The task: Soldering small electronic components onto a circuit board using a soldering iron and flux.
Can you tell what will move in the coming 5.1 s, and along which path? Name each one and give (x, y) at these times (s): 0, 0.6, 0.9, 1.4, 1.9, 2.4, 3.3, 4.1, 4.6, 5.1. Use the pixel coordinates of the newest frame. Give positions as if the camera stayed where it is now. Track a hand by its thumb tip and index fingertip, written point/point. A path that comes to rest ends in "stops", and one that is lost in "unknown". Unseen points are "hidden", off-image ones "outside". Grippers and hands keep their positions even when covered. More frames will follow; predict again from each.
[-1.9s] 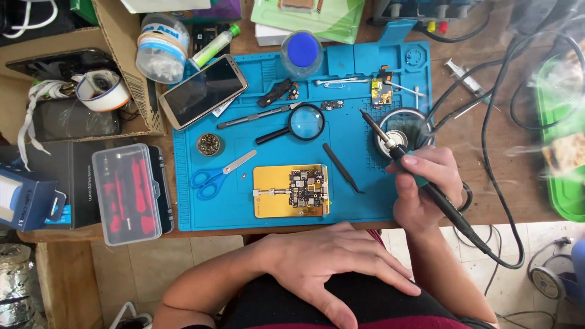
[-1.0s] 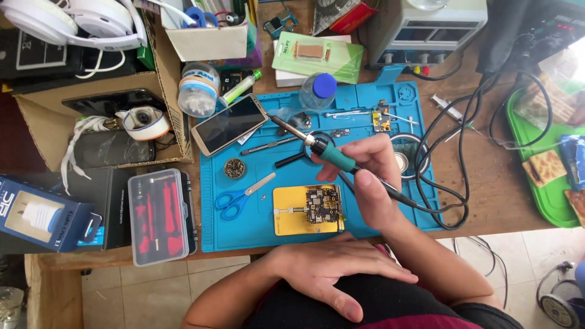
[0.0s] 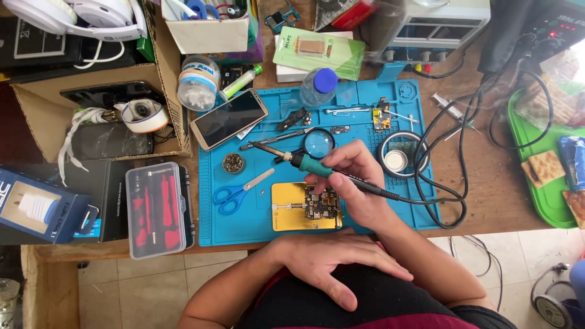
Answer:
soldering iron with teal grip: (314, 166) (314, 175) (297, 159) (297, 151) (283, 161) (245, 161) (227, 146) (331, 149) (382, 137) (380, 146)
left hand: (355, 308)/(406, 276) (357, 305)/(407, 275) (355, 304)/(407, 275) (306, 208)/(310, 188) (296, 179)/(299, 160) (266, 179)/(271, 162) (241, 165)/(253, 152) (331, 176)/(331, 159) (336, 208)/(335, 165) (326, 276)/(319, 266)
right hand: (333, 178)/(331, 166) (332, 175)/(342, 168) (351, 165)/(320, 160) (358, 180)/(345, 167) (354, 196)/(337, 173) outside (481, 263)/(360, 212) (337, 193)/(347, 181) (371, 172)/(372, 166) (374, 179)/(375, 171)

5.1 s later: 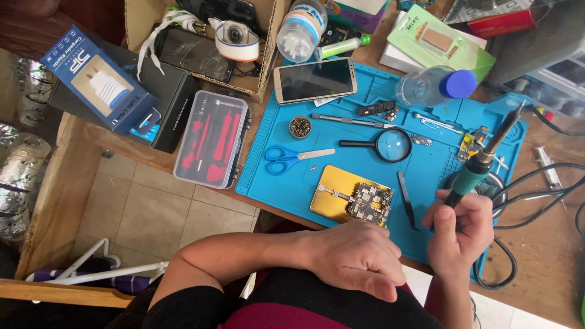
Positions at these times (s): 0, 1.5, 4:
soldering iron with teal grip: (468, 178) (402, 179) (461, 222)
left hand: (391, 295)/(363, 272) (419, 203)/(417, 196) outside
right hand: (446, 209)/(445, 200) (478, 327)/(447, 291) (448, 254)/(452, 244)

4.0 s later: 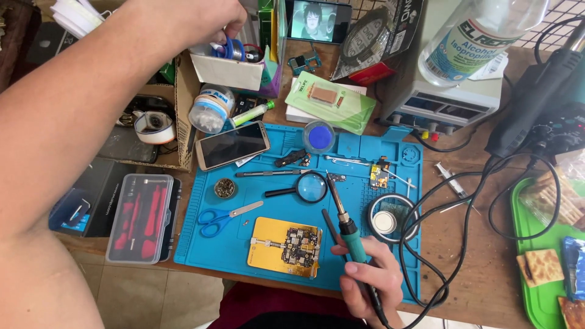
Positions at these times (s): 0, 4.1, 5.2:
soldering iron with teal grip: (354, 245) (335, 246) (343, 227)
blue spool of solder wire: (234, 49) hidden outside
right hand: (348, 278)/(349, 267) (348, 275)/(337, 265) (357, 263)/(350, 249)

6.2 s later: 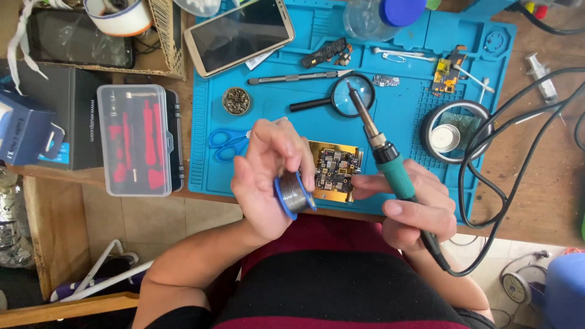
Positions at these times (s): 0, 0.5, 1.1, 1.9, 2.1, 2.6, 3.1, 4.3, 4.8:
soldering iron with teal grip: (397, 176) (375, 182) (375, 193) (378, 175) (369, 178) (374, 173) (366, 178) (454, 214) (463, 198)
blue spool of solder wire: (293, 194) (314, 196) (324, 194) (326, 211) (321, 217) (323, 216) (307, 205) (371, 217) (367, 200)
left hand: (242, 162)/(288, 160) (257, 219)/(295, 160) (312, 191)/(301, 187) (308, 200)/(332, 207) (311, 207)/(331, 214) (302, 219)/(296, 207) (305, 237)/(297, 227) (420, 238)/(392, 223) (412, 205)/(403, 202)
right hand: (410, 233)/(391, 209) (322, 220)/(359, 219) (332, 218)/(357, 226) (345, 232)/(383, 218) (339, 237)/(377, 223) (344, 236)/(384, 217) (325, 231)/(355, 225) (415, 242)/(442, 252) (421, 225)/(456, 237)

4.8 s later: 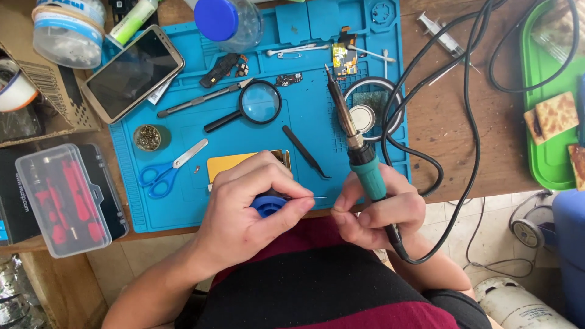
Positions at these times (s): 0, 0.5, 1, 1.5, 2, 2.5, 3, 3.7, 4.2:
soldering iron with teal grip: (370, 178) (356, 173) (365, 165) (429, 159) (432, 170) (428, 169) stops
blue spool of solder wire: (269, 207) (272, 205) (269, 199) (257, 171) (253, 168) (258, 168) (261, 168) (264, 167) (267, 167)
left hand: (313, 201)/(306, 199) (317, 199)/(309, 199) (308, 187)/(303, 188) (296, 159)/(291, 157) (289, 147)/(288, 151) (296, 149)/(293, 150) (298, 147)/(294, 150) (300, 145)/(297, 150) (303, 148)/(300, 150)
right hand: (340, 215)/(369, 219) (322, 202)/(349, 213) (333, 191)/(360, 211) (487, 193)/(462, 169) (487, 184)/(464, 164) (483, 183)/(461, 164) stops

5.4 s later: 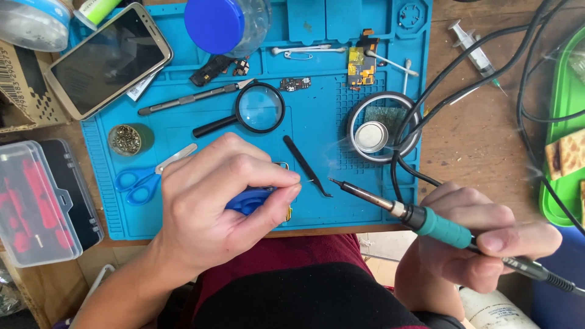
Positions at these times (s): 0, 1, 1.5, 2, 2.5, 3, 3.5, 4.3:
soldering iron with teal grip: (444, 229) (390, 237) (387, 243) (385, 244) (385, 244) (386, 245) (420, 250) (367, 236)
blue spool of solder wire: (250, 200) (252, 204) (263, 192) (264, 193) (265, 193) (266, 193) (257, 218) (291, 244)
left hand: (296, 177)/(293, 184) (302, 184)/(281, 180) (313, 174)/(286, 171) (314, 173)/(286, 172) (315, 173)/(286, 176) (316, 175)/(286, 174) (304, 204)/(282, 205) (337, 259)/(310, 226)
right hand: (494, 261)/(495, 243) (390, 283)/(381, 257) (385, 279)/(381, 260) (387, 284)/(382, 264) (391, 286)/(382, 265) (398, 291)/(385, 265) (434, 290)/(438, 275) (338, 254)/(361, 276)

